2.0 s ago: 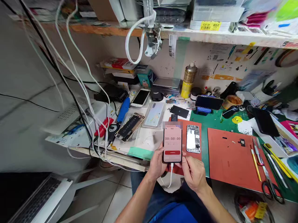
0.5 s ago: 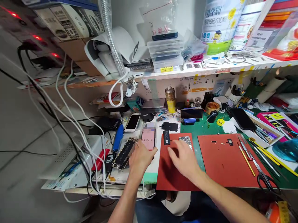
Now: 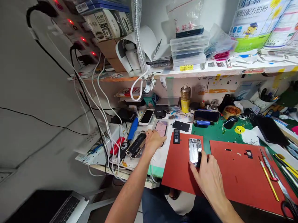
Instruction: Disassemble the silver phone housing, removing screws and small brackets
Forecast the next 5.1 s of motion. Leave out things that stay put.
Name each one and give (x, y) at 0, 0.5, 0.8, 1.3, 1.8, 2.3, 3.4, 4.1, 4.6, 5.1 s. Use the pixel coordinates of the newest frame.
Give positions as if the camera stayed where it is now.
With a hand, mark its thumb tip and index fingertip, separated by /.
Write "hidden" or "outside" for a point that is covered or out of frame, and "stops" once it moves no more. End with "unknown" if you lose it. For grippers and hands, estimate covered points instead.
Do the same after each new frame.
silver phone housing: (195, 152) (196, 152) (194, 166) (196, 169) (202, 165) (207, 163) (192, 164) (193, 164) (194, 163) (196, 157)
left hand: (163, 134)/(158, 130) (179, 169)/(177, 168) (187, 171)/(193, 169) (191, 166)/(200, 164) (213, 179)/(207, 164) (216, 175)/(210, 164) (203, 176)/(196, 165) (203, 174)/(196, 163) (203, 174)/(197, 162) (194, 171)/(187, 157)
right hand: (193, 160)/(201, 151) (194, 160)/(201, 149) (192, 174)/(203, 159) (213, 187)/(206, 185) (216, 184)/(211, 179) (224, 186)/(219, 175) (208, 181)/(205, 177) (207, 179)/(207, 173) (206, 178)/(209, 170) (208, 165)/(209, 158)

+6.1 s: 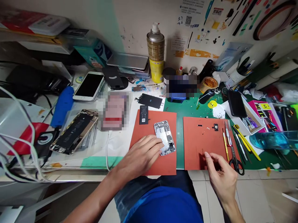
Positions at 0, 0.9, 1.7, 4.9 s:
left hand: (160, 151)/(166, 146) (168, 156)/(170, 136) (162, 151)/(165, 143) (160, 156)/(160, 155)
right hand: (206, 156)/(207, 156) (215, 132)/(211, 132) (208, 133)/(204, 134) (221, 128)/(216, 125)

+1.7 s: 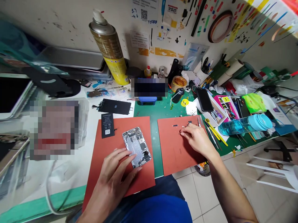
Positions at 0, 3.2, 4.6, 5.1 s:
small narrow metal bracket: (175, 126) (175, 126) (142, 160) (131, 166)
left hand: (134, 166)/(136, 156) (131, 173)/(131, 172) (119, 167)/(125, 165) (122, 167)/(127, 165)
right hand: (183, 132)/(180, 134) (194, 126)/(190, 123) (152, 157)/(139, 159) (139, 166)/(129, 168)

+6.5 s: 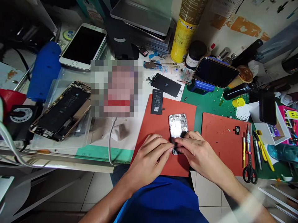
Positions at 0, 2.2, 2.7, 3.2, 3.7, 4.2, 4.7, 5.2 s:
silver precision screwdriver with red cap: (248, 139) (256, 137) (279, 166) (274, 161) (259, 157) (269, 146) (257, 142) (249, 163)
right hand: (186, 146)/(172, 143) (250, 137)/(245, 138) (259, 158)/(253, 157) (255, 156)/(273, 149) (236, 155)/(268, 157) (240, 143)/(275, 142) (231, 140)/(259, 139) (229, 159)/(253, 155)

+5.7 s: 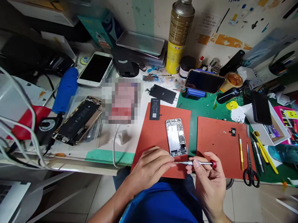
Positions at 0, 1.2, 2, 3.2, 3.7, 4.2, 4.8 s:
silver precision screwdriver with red cap: (196, 163) (199, 165) (200, 172) (206, 171) (189, 164) (182, 160) (171, 156)
left hand: (172, 162)/(175, 162) (169, 162)/(178, 163) (170, 161)/(175, 163) (169, 174)/(178, 165) (170, 171)/(176, 162) stops
right hand: (198, 163)/(205, 155) (202, 168)/(211, 158) (198, 175)/(213, 168) (201, 171)/(219, 167) (187, 165)/(189, 156) (181, 161)/(176, 151) (172, 164)/(167, 158)

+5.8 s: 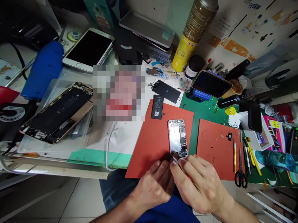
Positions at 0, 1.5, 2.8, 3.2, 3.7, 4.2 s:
silver precision screwdriver with red cap: (176, 160) (237, 146) (201, 162) (203, 164) (204, 165) (203, 167)
left hand: (171, 176)/(176, 170) (168, 162)/(177, 159) (172, 162)/(176, 164) (171, 163)/(177, 163) (174, 165)/(177, 163) (170, 164)/(178, 159)
right hand: (181, 174)/(171, 166) (230, 148)/(247, 144) (203, 164)/(209, 154) (203, 166)/(211, 157) (204, 169)/(213, 159) (199, 170)/(208, 162)

